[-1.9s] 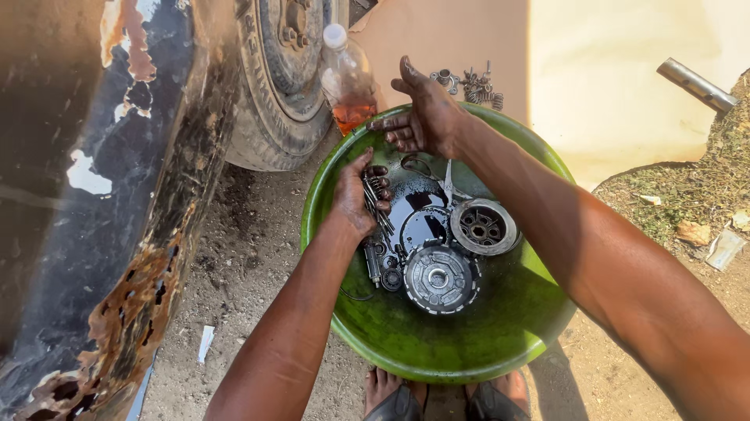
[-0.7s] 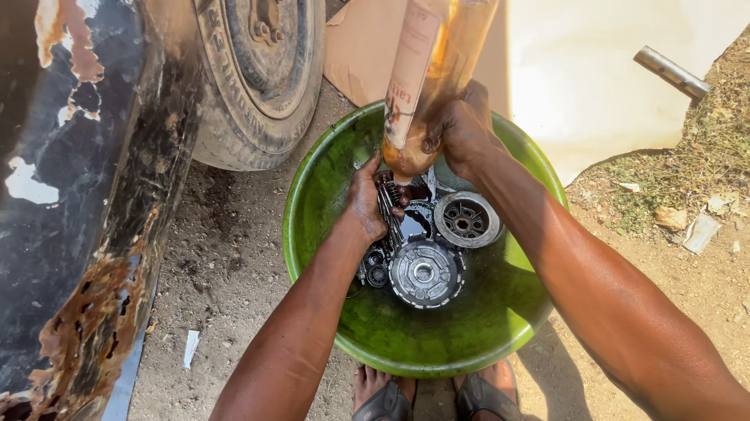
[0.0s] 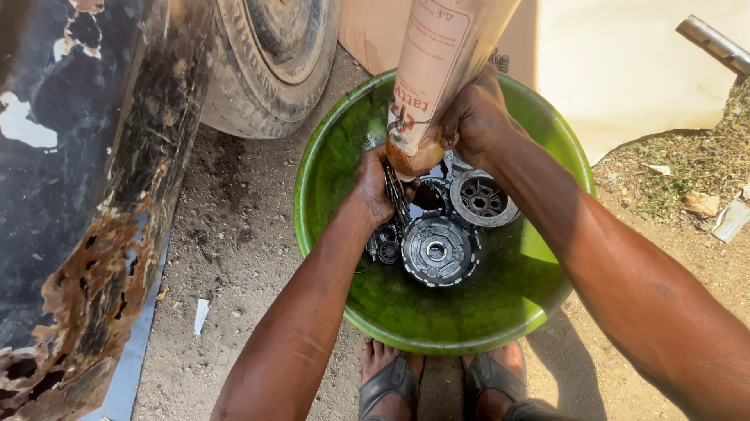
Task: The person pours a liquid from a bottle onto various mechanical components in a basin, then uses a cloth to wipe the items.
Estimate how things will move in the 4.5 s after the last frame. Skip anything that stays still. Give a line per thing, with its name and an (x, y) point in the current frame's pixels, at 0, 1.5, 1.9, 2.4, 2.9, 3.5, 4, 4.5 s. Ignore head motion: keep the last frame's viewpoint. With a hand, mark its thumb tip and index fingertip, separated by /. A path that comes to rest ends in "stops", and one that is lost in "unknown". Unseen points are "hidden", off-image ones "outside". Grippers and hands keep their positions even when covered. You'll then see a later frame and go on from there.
plastic bottle of amber liquid: (441, 70) (455, 88) (447, 95) (446, 91) (444, 94) (435, 93) (430, 98) (423, 103)
bunch of long bolts and springs: (396, 194) (389, 203) (392, 200) (394, 194) (394, 194) (383, 188) (382, 186) (376, 181)
left hand: (387, 148)/(411, 153) (388, 163)/(406, 170) (384, 162)/(407, 171) (385, 157)/(407, 175) (394, 163)/(410, 184) (371, 138)/(390, 157) (364, 132)/(393, 147) (358, 131)/(383, 147)
right hand: (434, 117)/(418, 81) (456, 123)/(440, 99) (461, 124)/(441, 96) (454, 105)/(435, 82) (446, 110)/(430, 85) (444, 128)/(411, 102) (430, 133)/(413, 108) (438, 147)/(404, 113)

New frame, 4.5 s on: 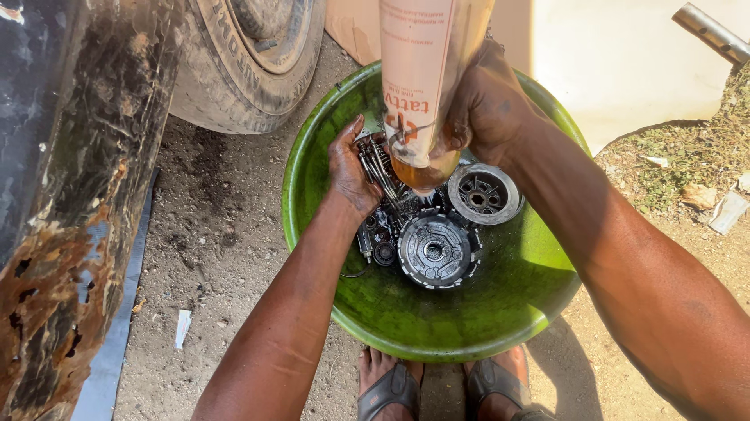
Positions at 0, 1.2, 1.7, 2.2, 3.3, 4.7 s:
plastic bottle of amber liquid: (431, 80) (431, 72) (435, 64) (437, 56) (447, 47) (463, 46)
bunch of long bolts and springs: (377, 170) (389, 185) (389, 183) (396, 192) (388, 178) (365, 151)
left hand: (358, 116)/(385, 133) (379, 129)/(406, 131) (379, 127)/(406, 146) (384, 134)/(404, 148) (390, 138)/(403, 154) (344, 107)/(371, 113)
right hand: (447, 130)/(409, 92) (444, 113)/(409, 89) (437, 91)/(420, 77) (447, 98)/(421, 70) (453, 91)/(448, 63) (465, 87)/(451, 69)

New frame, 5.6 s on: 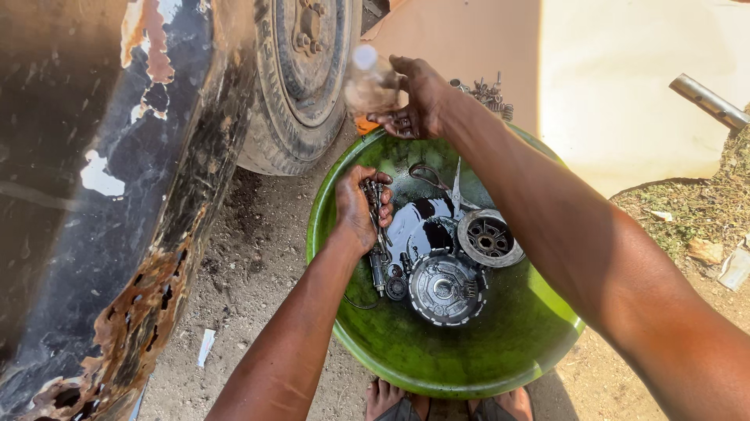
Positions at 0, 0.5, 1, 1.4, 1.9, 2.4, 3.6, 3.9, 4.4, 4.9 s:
plastic bottle of amber liquid: (371, 91) (378, 77) stops
bunch of long bolts and springs: (375, 208) (377, 192) (433, 167) (472, 82) (463, 103) (476, 108) (479, 80) stops
small coil spring: (471, 288) (471, 288) (471, 288) (471, 288) (471, 288) (471, 288) (492, 119) (496, 83) hidden hidden
left hand: (370, 170)/(385, 181) (376, 162)/(390, 175) (433, 123)/(436, 143) (439, 45)/(437, 55) (469, 42)/(459, 63) (475, 82)/(465, 85) (408, 163)/(408, 165) (418, 158)/(416, 163) (399, 187)/(398, 192) (429, 263)/(417, 240)
right hand: (400, 57)/(375, 84) (410, 163)/(414, 149) (452, 157)/(448, 157) (519, 89)/(513, 95) (497, 114)/(499, 116) (501, 116)/(504, 113) (450, 215)/(441, 185) (487, 88)/(511, 54) (491, 71)/(508, 67) (453, 225)/(453, 204)

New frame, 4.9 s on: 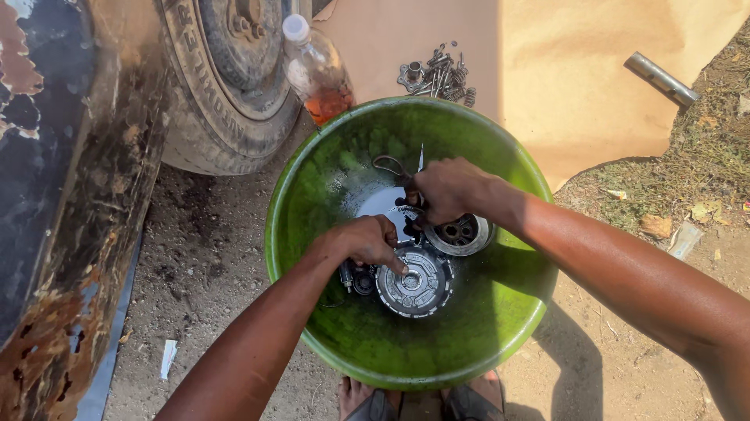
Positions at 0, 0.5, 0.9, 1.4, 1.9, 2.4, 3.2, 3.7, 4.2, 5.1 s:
large toothed clutch basket: (414, 281) (385, 273) (370, 216) (419, 272) (384, 302) (488, 227) (582, 257) stops
round ribbed clutch hub: (458, 230) (450, 234) (440, 183) (453, 179) (388, 210) (386, 207) (398, 203) (344, 184) (372, 239) (425, 280)
short metal shaft: (346, 276) (346, 276) (346, 276) (346, 276) (346, 276) (346, 276) (346, 276) (346, 276) (351, 247) (359, 207)
small dark cloth: hidden hidden hidden hidden hidden hidden hidden hidden (425, 222) (400, 201)
left hand: (398, 269)/(386, 244) (369, 240)/(368, 237) (336, 199)/(336, 194) (390, 250)/(385, 244) (359, 267)/(364, 264) (408, 187)/(413, 175) (396, 241)/(397, 168) (331, 187)/(351, 152) (370, 243)/(381, 202) (370, 206)/(358, 200)
right hand: (418, 230)/(419, 207) (450, 266)/(411, 215) (441, 208)/(419, 145) (454, 180)/(421, 139) (404, 225)/(382, 177) (505, 209)/(460, 199) (591, 205)/(578, 185) (363, 261)/(349, 227) (442, 242)/(420, 231) (397, 215)/(398, 199)

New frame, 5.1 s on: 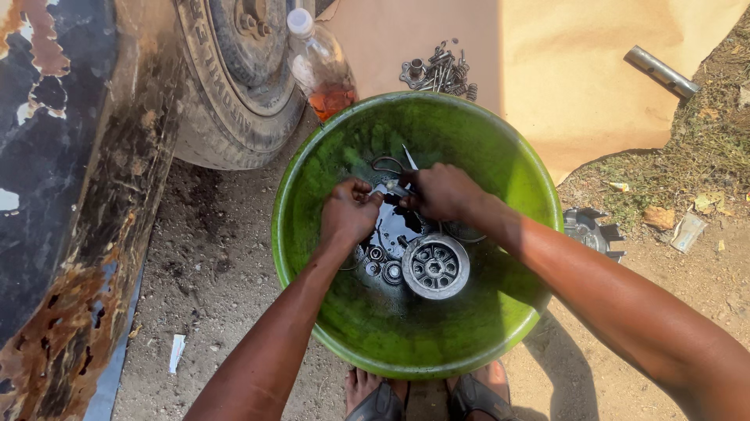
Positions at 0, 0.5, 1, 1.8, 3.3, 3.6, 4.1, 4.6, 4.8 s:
short metal shaft: (373, 195) (378, 205) (382, 208) (384, 192) (360, 191) (357, 189) (363, 218) (375, 210) (376, 206)
small dark cloth: (410, 193) (394, 187) (397, 198) (403, 194) (410, 198) (372, 195) (370, 201) (396, 193) (391, 194)
left hand: (381, 198)/(369, 192) (380, 215)/(365, 195) (372, 216)/(369, 204) (386, 193)/(377, 193) (356, 196)/(351, 192) (350, 196)/(359, 192) (362, 204)/(370, 211) (360, 203)/(379, 211) (365, 194)/(374, 209)
right hand: (407, 207)/(408, 191) (406, 211)/(383, 195) (392, 212)/(390, 201) (395, 185)/(393, 191) (415, 203)/(418, 195) (365, 202)/(376, 190) (373, 212)/(370, 205) (381, 204)/(381, 201) (378, 191)/(379, 196)

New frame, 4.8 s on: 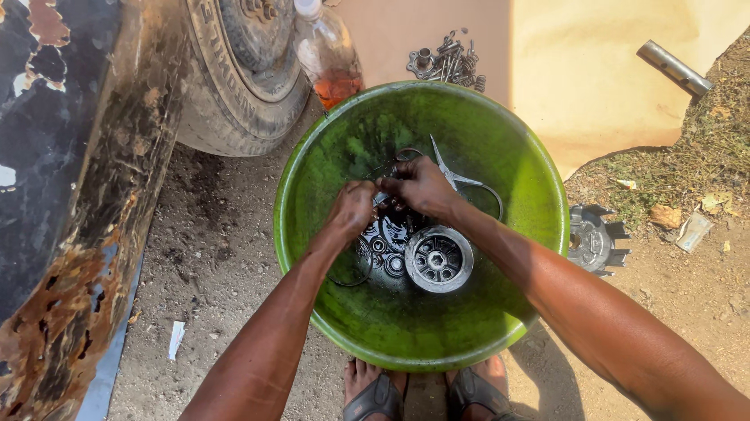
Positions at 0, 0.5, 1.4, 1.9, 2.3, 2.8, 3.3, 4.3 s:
short metal shaft: (380, 199) (388, 191) (380, 204) (430, 157) (446, 173) (469, 195) stops
small dark cloth: (394, 187) (402, 194) (406, 185) (406, 198) (406, 209) (378, 189) (387, 183) (402, 182)
small metal bushing: (377, 244) (377, 244) (377, 244) (377, 244) (367, 220) (355, 189) (350, 197) (381, 191)
left hand: (368, 187)/(376, 202) (372, 188)/(374, 199) (363, 201)/(380, 201) (394, 199)/(376, 192) (374, 245)/(383, 225) (341, 181)/(355, 178) (348, 183)/(359, 179) (374, 177)/(379, 187)
right hand: (381, 183)/(382, 189) (386, 192)/(382, 197) (397, 191)/(391, 192) (453, 153)/(449, 142) (410, 222)/(409, 210) (380, 205)/(378, 189) (391, 194)/(388, 189) (395, 181)/(393, 180)

